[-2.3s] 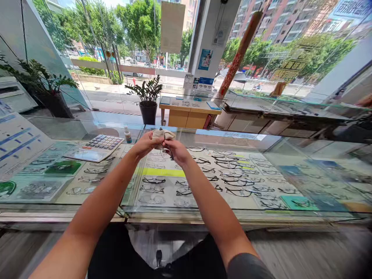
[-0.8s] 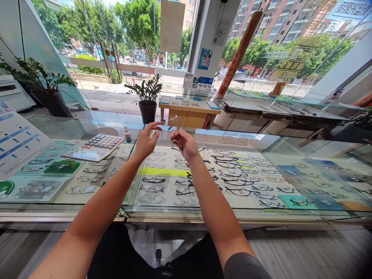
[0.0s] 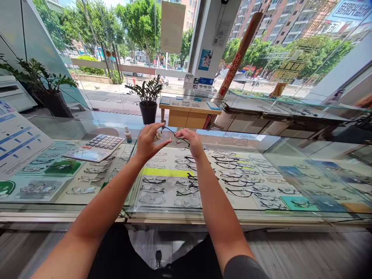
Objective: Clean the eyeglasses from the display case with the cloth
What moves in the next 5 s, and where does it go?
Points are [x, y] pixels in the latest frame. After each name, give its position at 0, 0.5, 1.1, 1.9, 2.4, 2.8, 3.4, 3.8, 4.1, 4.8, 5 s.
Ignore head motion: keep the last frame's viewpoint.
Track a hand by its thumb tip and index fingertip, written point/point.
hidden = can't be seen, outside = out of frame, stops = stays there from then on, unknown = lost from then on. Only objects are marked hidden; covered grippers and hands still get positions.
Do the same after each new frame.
thin dark-framed eyeglasses: [174, 136] [164, 124] [165, 126] [167, 125] [169, 126] [169, 125] [167, 125] stops
beige cleaning cloth: [158, 135] [143, 131] [145, 131] [148, 131] stops
left hand: [172, 141]/[165, 126] [158, 128]/[142, 115] [161, 130]/[145, 119] [162, 130]/[150, 118] [160, 130]/[152, 118] [160, 130]/[153, 117] [161, 129]/[151, 119] [161, 129]/[150, 118] stops
right hand: [182, 130]/[178, 137] [170, 136]/[180, 121] [171, 134]/[183, 119] [175, 132]/[187, 120] [178, 130]/[186, 120] [178, 131]/[189, 119] [176, 132]/[185, 121] stops

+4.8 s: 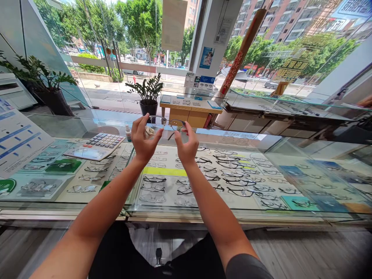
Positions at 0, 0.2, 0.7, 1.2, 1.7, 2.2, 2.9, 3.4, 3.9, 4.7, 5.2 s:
right hand: [176, 131]/[183, 121] [176, 131]/[184, 121] [177, 132]/[184, 118] [176, 133]/[186, 117] [175, 132]/[184, 118] [177, 133]/[189, 118] [179, 134]/[186, 119] [190, 128]/[188, 124] [191, 126]/[187, 126] [190, 126]/[187, 126] [187, 129]/[185, 129]

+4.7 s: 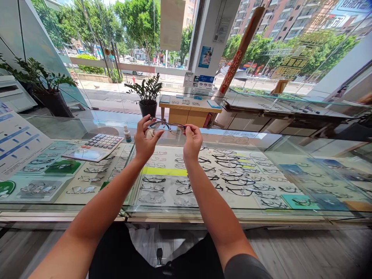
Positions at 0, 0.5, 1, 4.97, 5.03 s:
thin dark-framed eyeglasses: [167, 127] [166, 127] [166, 136] hidden hidden
left hand: [164, 132]/[149, 116] [162, 130]/[150, 118] [166, 136]/[163, 120] [192, 145]/[192, 146] [192, 146]/[192, 146]
right hand: [188, 126]/[185, 126] [185, 128]/[183, 129] [167, 136]/[168, 138] unknown

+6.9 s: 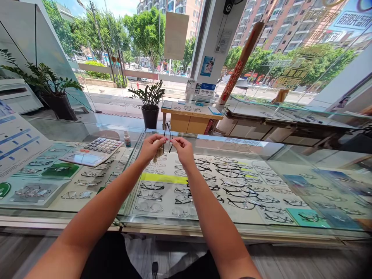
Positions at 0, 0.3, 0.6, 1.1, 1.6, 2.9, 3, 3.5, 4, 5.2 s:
thin dark-framed eyeglasses: [169, 139] [169, 138] [174, 138] [177, 136] [175, 133] [184, 135] [183, 135] [182, 135] [182, 136] [178, 138]
beige cleaning cloth: hidden hidden hidden hidden hidden [156, 152] [156, 156] [153, 161] [148, 161] [148, 161]
left hand: [167, 138]/[165, 140] [167, 139]/[166, 141] [170, 142]/[168, 144] [171, 141]/[168, 144] [162, 135]/[160, 137] [161, 137]/[158, 141] [159, 138]/[157, 145] [157, 149]/[152, 148] [149, 142]/[149, 144] [139, 132]/[138, 133]
right hand: [171, 139]/[171, 142] [184, 136]/[183, 136] [183, 135]/[193, 130] [180, 139]/[187, 132] [184, 147]/[182, 137] [171, 142]/[168, 137] [171, 142]/[168, 137] [170, 143]/[168, 139] [169, 143]/[167, 139] [171, 140]/[167, 142]

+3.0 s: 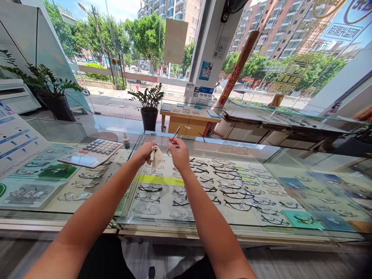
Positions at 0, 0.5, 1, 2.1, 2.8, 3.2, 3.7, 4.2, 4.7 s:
thin dark-framed eyeglasses: [181, 137] [181, 138] [180, 138] [176, 140] [167, 143] [166, 144] [171, 142] stops
beige cleaning cloth: [155, 157] [152, 162] [148, 162] stops
small spray bottle: [127, 141] [127, 141] [127, 141] [131, 135] [151, 142] [151, 143] [154, 144] [127, 140] [126, 138]
left hand: [158, 140]/[156, 147] [156, 151]/[151, 149] [148, 143]/[148, 145] [138, 134]/[137, 135] [154, 132]/[153, 148] [155, 131]/[153, 148] [157, 134]/[154, 149] [134, 139]/[131, 137] [130, 138]/[122, 130]
right hand: [169, 144]/[167, 139] [169, 145]/[166, 141] [168, 145]/[166, 141] [170, 142]/[166, 144] [161, 146]/[160, 151] [160, 147]/[160, 152] [171, 139]/[169, 142] stops

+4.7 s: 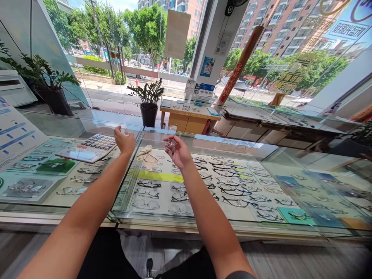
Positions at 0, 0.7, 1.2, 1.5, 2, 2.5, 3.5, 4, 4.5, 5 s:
thin dark-framed eyeglasses: [172, 139] [172, 140] [169, 140] [168, 140] [166, 143] [165, 142] [163, 143] stops
beige cleaning cloth: [146, 156] [148, 156] [152, 139] [157, 148] [159, 141] [161, 136] [168, 138] [166, 140] [169, 139] [166, 140]
left hand: [129, 134]/[121, 126] [150, 149]/[147, 148] [150, 129]/[147, 131] [161, 136]/[160, 137] [157, 130]/[151, 132] [155, 129]/[149, 131] [164, 136]/[158, 140] [160, 130]/[159, 140] [166, 139]/[161, 142] [159, 128]/[158, 141]
right hand: [172, 135]/[171, 139] [172, 135]/[171, 138] [170, 135]/[169, 139] [165, 137]/[164, 142] [167, 137]/[166, 141] [165, 138]/[164, 142] [160, 142]/[160, 148] [158, 142]/[158, 149] [161, 139]/[162, 146] [158, 141]/[159, 148]

